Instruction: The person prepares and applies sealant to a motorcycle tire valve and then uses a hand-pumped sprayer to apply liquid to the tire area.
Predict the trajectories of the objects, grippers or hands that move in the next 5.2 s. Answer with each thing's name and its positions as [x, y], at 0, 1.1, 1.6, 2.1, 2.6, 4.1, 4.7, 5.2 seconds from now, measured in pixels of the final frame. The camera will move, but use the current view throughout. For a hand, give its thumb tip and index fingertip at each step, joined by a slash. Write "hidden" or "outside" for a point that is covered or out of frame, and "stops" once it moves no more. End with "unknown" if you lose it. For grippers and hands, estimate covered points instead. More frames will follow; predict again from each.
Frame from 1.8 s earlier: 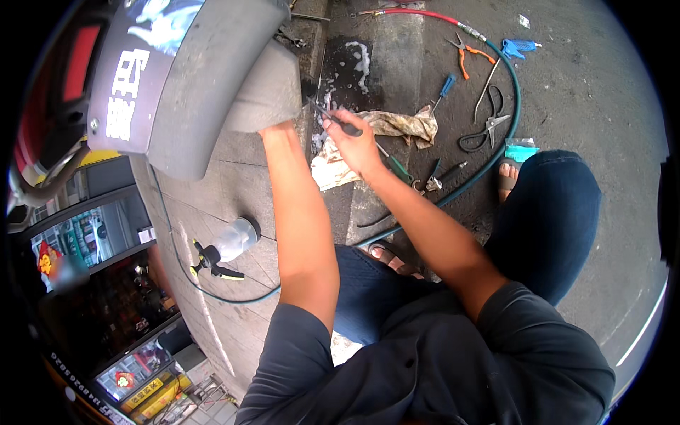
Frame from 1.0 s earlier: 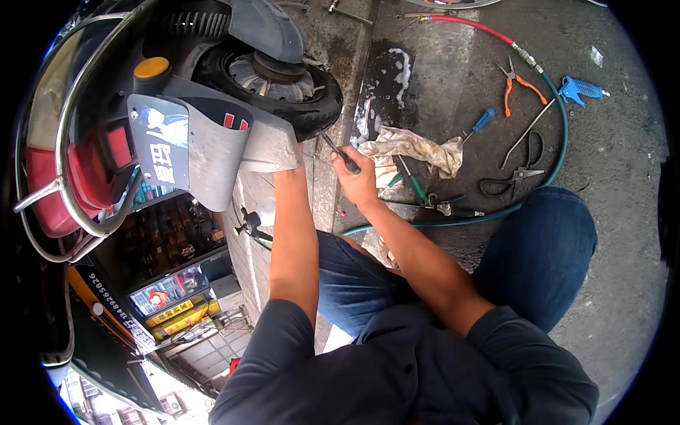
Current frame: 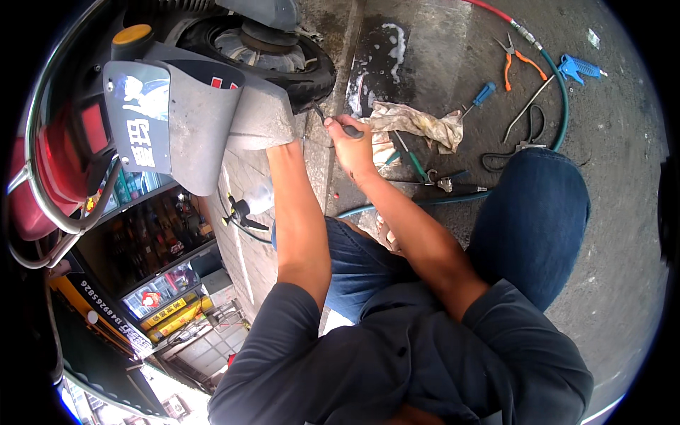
black T-handle tire plug tool: [348, 130] [328, 132] [345, 123] [335, 125] [327, 120] [324, 117] [337, 130] [336, 128]
left hand: [280, 93]/[261, 83] [276, 104]/[257, 91] [273, 110]/[250, 98] [274, 111]/[252, 99] [279, 115]/[259, 103] [270, 113]/[254, 104] [306, 123]/[317, 123] [315, 111]/[317, 111]
right hand: [329, 122]/[328, 126] [318, 125]/[325, 127] [319, 117]/[318, 126] [325, 111]/[321, 119] [321, 105]/[318, 115] [319, 106]/[323, 113] [354, 130]/[365, 107] [350, 107]/[348, 122]

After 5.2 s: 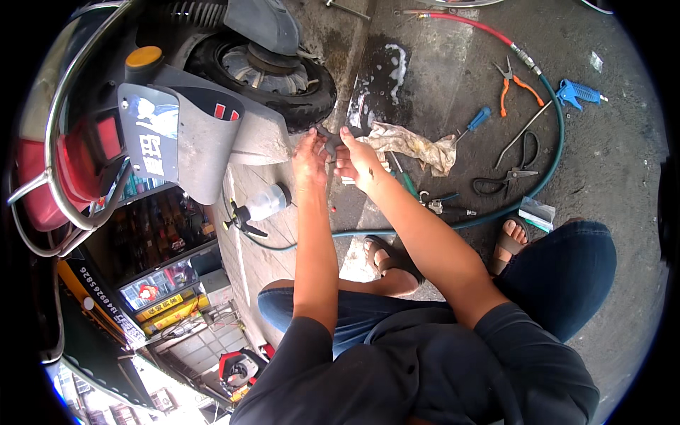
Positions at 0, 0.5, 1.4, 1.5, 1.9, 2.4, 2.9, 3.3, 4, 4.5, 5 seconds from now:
black T-handle tire plug tool: [334, 147] [323, 150] [325, 152] [325, 154] [333, 154] [340, 161] [347, 157] [488, 66] [497, 93] stops
black-handled scissors: [511, 173] [511, 173] [511, 173] [511, 173] [511, 173] [511, 173] [511, 173] [511, 173] [511, 173] [505, 176] [400, 138]
left hand: [314, 130]/[317, 129] [313, 128]/[316, 128] [310, 138]/[314, 140] [311, 141]/[314, 143] [312, 137]/[321, 137] [313, 134]/[320, 135] [316, 128]/[320, 129] [322, 120]/[329, 116] [373, 164]/[356, 159] [371, 160]/[372, 159] [385, 167]/[370, 149]
right hand: [347, 128]/[345, 142] [324, 154]/[331, 141] [336, 158]/[322, 148] [332, 165]/[323, 151] [323, 162]/[329, 150] [333, 170]/[336, 154] [342, 171]/[351, 160] [462, 71]/[470, 72] [485, 86]/[480, 79] [511, 182]/[511, 165] [423, 126]/[429, 128]

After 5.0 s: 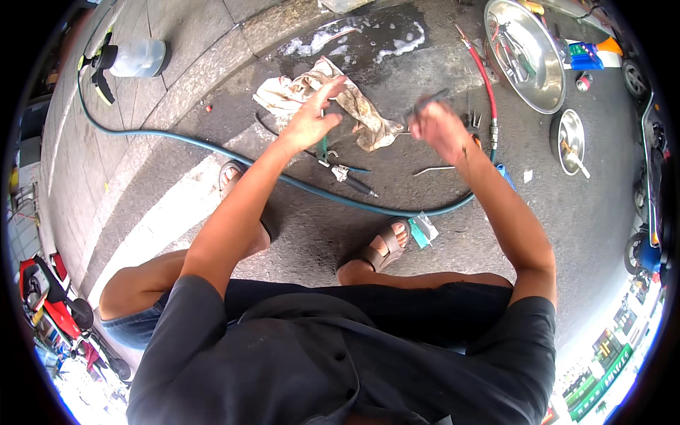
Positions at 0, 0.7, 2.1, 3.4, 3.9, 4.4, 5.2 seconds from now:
black-handled scissors: [427, 106] [399, 68] [397, 23] [453, 92] [493, 121] [518, 145] [518, 145]
green air hose with red end: [486, 81] [486, 81] [486, 81] [486, 81] [486, 81] [488, 79] [401, 8]
left hand: [339, 104]/[335, 76] [391, 72]/[395, 64] [369, 25]/[379, 28] [389, 119]/[382, 127] [330, 20]/[308, 9] outside outside
right hand: [419, 108]/[417, 112] [430, 71]/[410, 71] [410, 43]/[418, 21] [438, 97]/[459, 93] [501, 123]/[508, 123] [480, 85]/[483, 78] [393, 6]/[391, 9]

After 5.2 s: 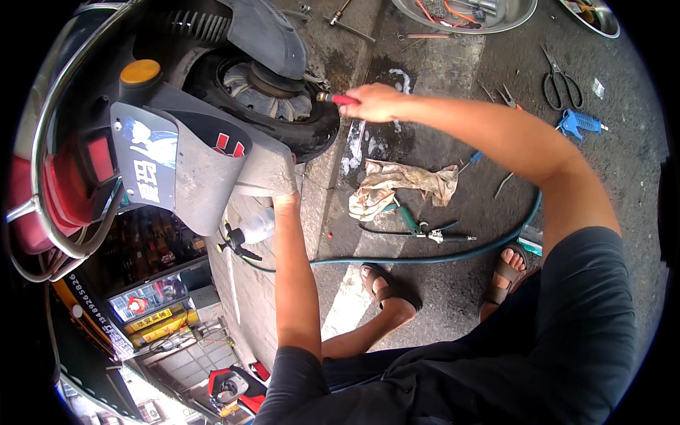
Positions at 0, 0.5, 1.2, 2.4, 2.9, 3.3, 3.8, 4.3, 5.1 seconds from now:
green air hose with red end: [351, 101] [339, 114] [355, 148] [361, 150] [368, 150] stops
left hand: [282, 155]/[271, 144] [333, 143]/[311, 138] [335, 142]/[312, 136] [342, 139]/[329, 116] [325, 138]/[324, 107] [327, 134]/[325, 106] unknown
right hand: [344, 109]/[353, 102] [342, 115]/[343, 113] [339, 121]/[335, 122] [334, 110]/[326, 109] stops

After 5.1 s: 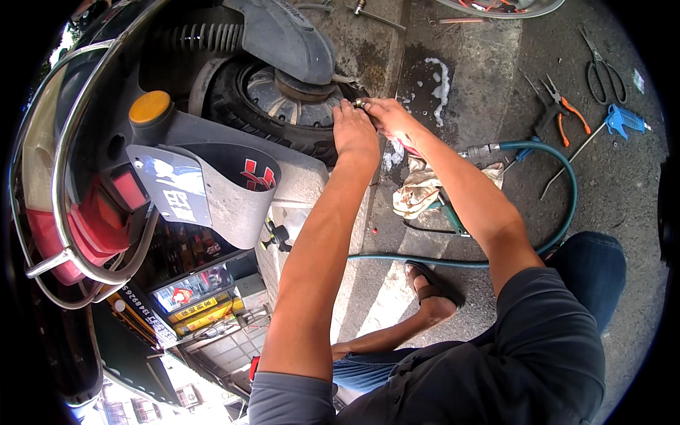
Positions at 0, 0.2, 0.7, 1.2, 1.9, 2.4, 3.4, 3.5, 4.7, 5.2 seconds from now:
green air hose with red end: [406, 147] [406, 147] [407, 147] [406, 141] [508, 33] stops
hand-pump sprayer bottle: [285, 228] [285, 228] [285, 228] [285, 228] [285, 228] [285, 228] [292, 239] [296, 240] [473, 294] [495, 285]
right hand: [367, 106]/[359, 105] [367, 106]/[358, 106] [366, 106]/[358, 107] [366, 101]/[358, 100] [329, 45]/[325, 38] [377, 104]/[379, 92] [386, 179]/[385, 155] [390, 190]/[388, 170] [344, 413]/[376, 405] outside

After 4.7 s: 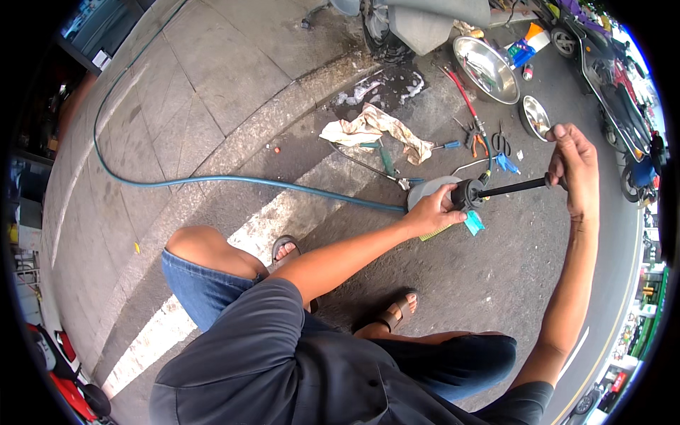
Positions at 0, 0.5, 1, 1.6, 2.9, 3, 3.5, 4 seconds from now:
hand-pump sprayer bottle: [441, 198] [447, 201] [455, 203] [461, 207] [405, 154] [407, 162] [409, 146] [409, 140]
stained white rag: [374, 125] [374, 125] [374, 125] [389, 127] [448, 191] stops
left hand: [465, 217]/[455, 188] [462, 218]/[467, 189] [461, 224]/[469, 191] [384, 134]/[371, 112] [380, 34]/[371, 30] [392, 41]/[381, 35] [401, 92]/[406, 104] [388, 82]/[397, 91]
right hand: [558, 126]/[548, 141] [567, 152]/[561, 177] [542, 215]/[527, 214] [491, 223]/[473, 226] [421, 164]/[408, 174] [419, 176]/[408, 186] [420, 154]/[409, 162] [402, 140]/[398, 147]

